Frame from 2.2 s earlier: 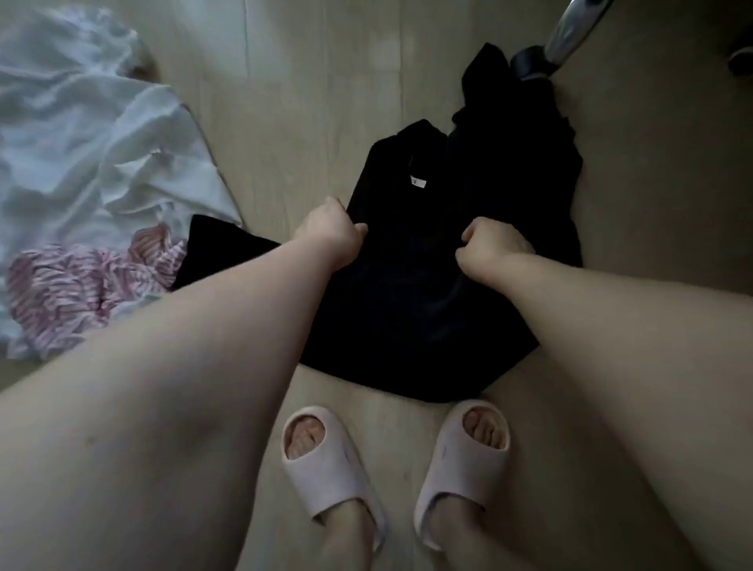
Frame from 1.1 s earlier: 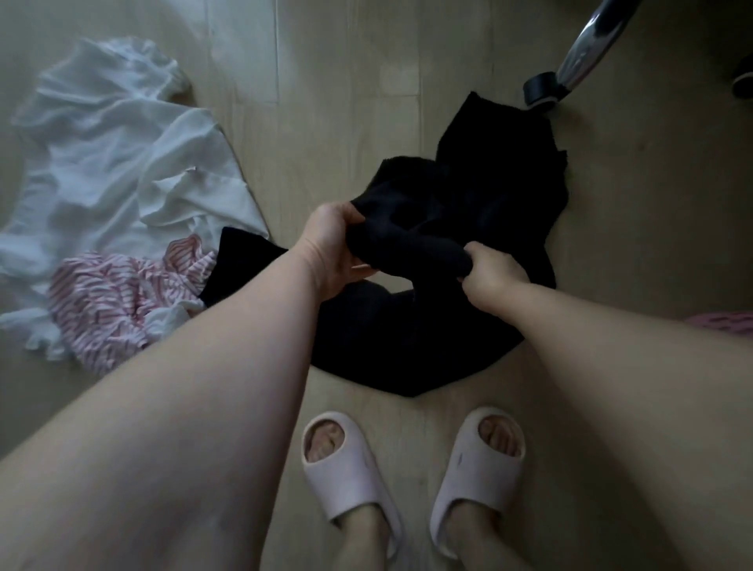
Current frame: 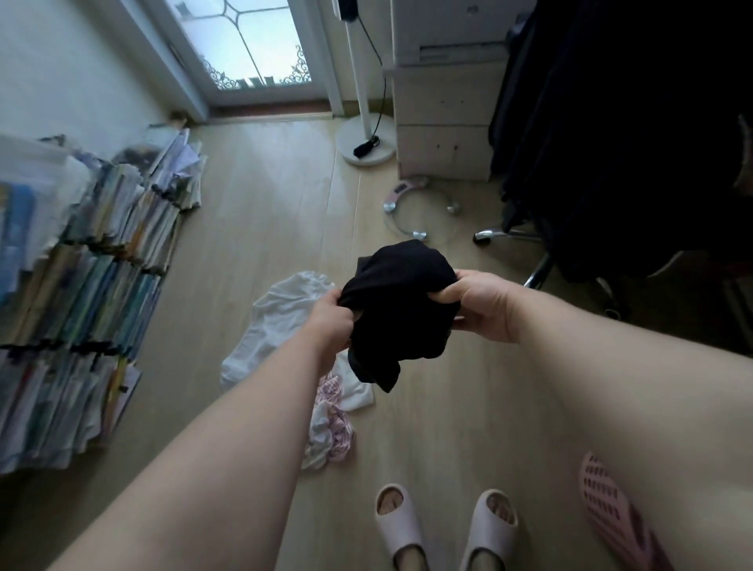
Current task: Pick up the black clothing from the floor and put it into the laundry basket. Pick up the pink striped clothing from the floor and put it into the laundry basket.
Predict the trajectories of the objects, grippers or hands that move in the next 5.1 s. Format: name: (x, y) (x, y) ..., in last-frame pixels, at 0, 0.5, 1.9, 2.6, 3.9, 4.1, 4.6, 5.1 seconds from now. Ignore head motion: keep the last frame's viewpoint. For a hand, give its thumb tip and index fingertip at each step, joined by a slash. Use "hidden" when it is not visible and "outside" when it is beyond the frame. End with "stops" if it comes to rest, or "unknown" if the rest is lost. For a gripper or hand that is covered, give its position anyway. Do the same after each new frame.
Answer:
black garment: (398, 304) (460, 267) hidden outside outside hidden hidden hidden
left hand: (357, 315)/(367, 297) (408, 219)/(435, 195) unknown
right hand: (428, 301)/(416, 283) (491, 247)/(481, 228) unknown

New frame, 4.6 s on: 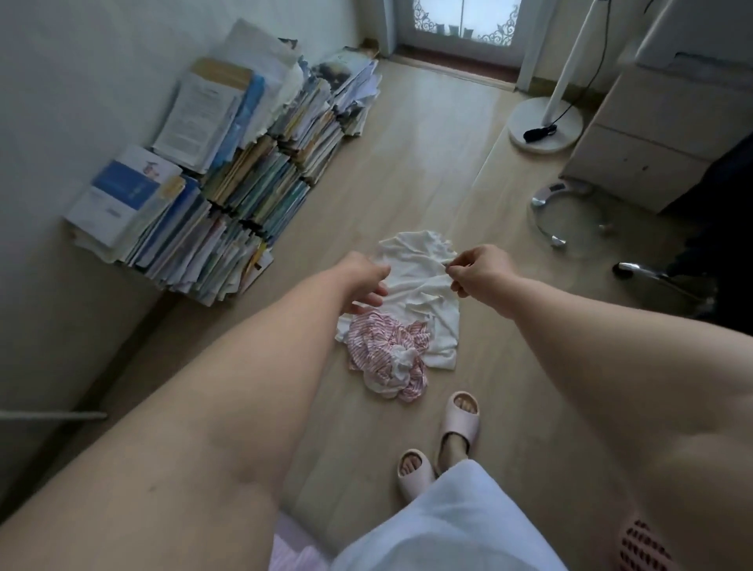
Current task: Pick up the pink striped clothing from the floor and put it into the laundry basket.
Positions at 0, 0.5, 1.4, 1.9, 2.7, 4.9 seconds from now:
pink striped garment: (386, 353) (386, 353) (389, 352) (395, 352) (412, 309) outside
left hand: (389, 264)/(386, 277) (380, 287)/(384, 290) (383, 342)/(366, 338) (385, 340)/(385, 339) (389, 260)/(398, 264) outside
right hand: (452, 268)/(449, 279) (424, 282)/(419, 290) (409, 340)/(407, 336) (395, 348)/(394, 334) (416, 263)/(419, 274) outside

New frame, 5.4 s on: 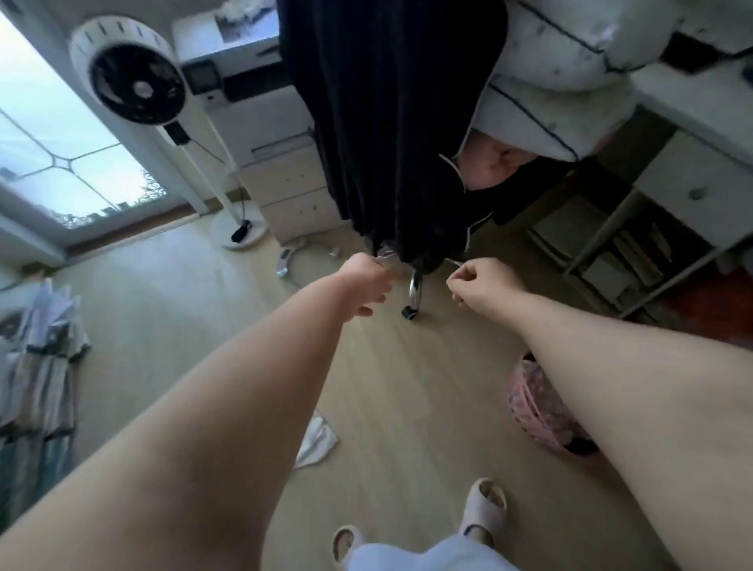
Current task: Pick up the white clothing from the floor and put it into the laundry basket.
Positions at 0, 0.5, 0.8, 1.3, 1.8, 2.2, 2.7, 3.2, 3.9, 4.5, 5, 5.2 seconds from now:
white ruffled blouse: (313, 441) (313, 441) (313, 441) (313, 441) (313, 441) (235, 429) (212, 420) (156, 383) (133, 305) (199, 298) (387, 337) (503, 345)
left hand: (385, 277)/(391, 279) (120, 392)/(139, 387) (109, 432)/(124, 431) (188, 409)/(191, 407) (240, 424)/(243, 423) (249, 431)/(247, 430) (234, 433)/(224, 431) (171, 412)/(164, 403) (96, 292)/(106, 278) (188, 254)/(185, 252) (398, 277)/(424, 284) (531, 286)/(562, 295)
right hand: (450, 280)/(447, 290) (221, 350)/(219, 361) (191, 371)/(191, 377) (239, 377)/(238, 380) (280, 402)/(285, 392) (282, 417)/(289, 407) (244, 407)/(248, 408) (152, 375)/(141, 377) (182, 278)/(191, 273) (229, 287)/(261, 260) (460, 313)/(455, 321) (582, 332)/(585, 334)

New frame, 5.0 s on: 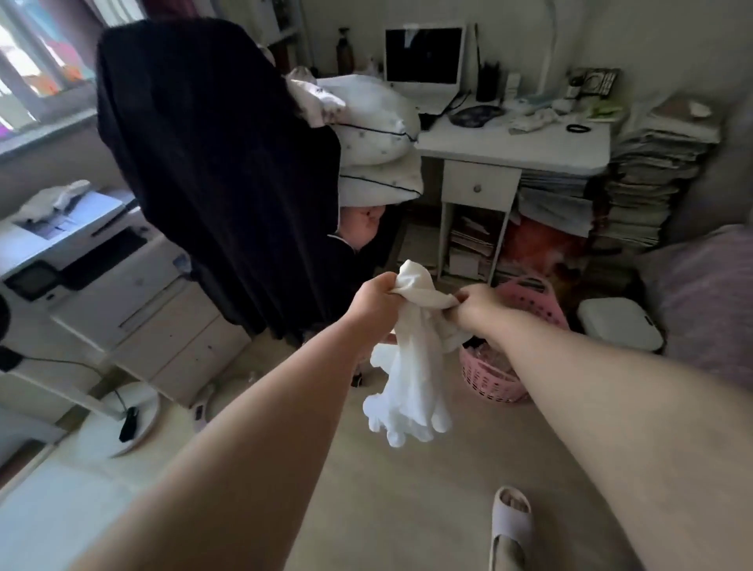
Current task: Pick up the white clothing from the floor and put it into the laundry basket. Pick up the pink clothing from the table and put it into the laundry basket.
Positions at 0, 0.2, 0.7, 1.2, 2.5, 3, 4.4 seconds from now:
white ruffled blouse: (414, 353) (511, 286) (621, 171) (609, 168) (504, 360) stops
small pale pink cloth: (533, 120) (533, 120) (533, 120) (533, 120) (533, 120) (542, 112) (577, 98)
left hand: (401, 303)/(420, 296) (474, 260)/(491, 256) (558, 200)/(572, 197) (551, 183)/(558, 181) (552, 86)/(555, 82) (539, 100)/(536, 105) (572, 71)/(573, 72)
right hand: (442, 309)/(447, 312) (510, 274)/(510, 276) (577, 222)/(577, 224) (590, 207)/(584, 217) (578, 104)/(576, 101) (557, 100)/(555, 105) (591, 78)/(590, 68)

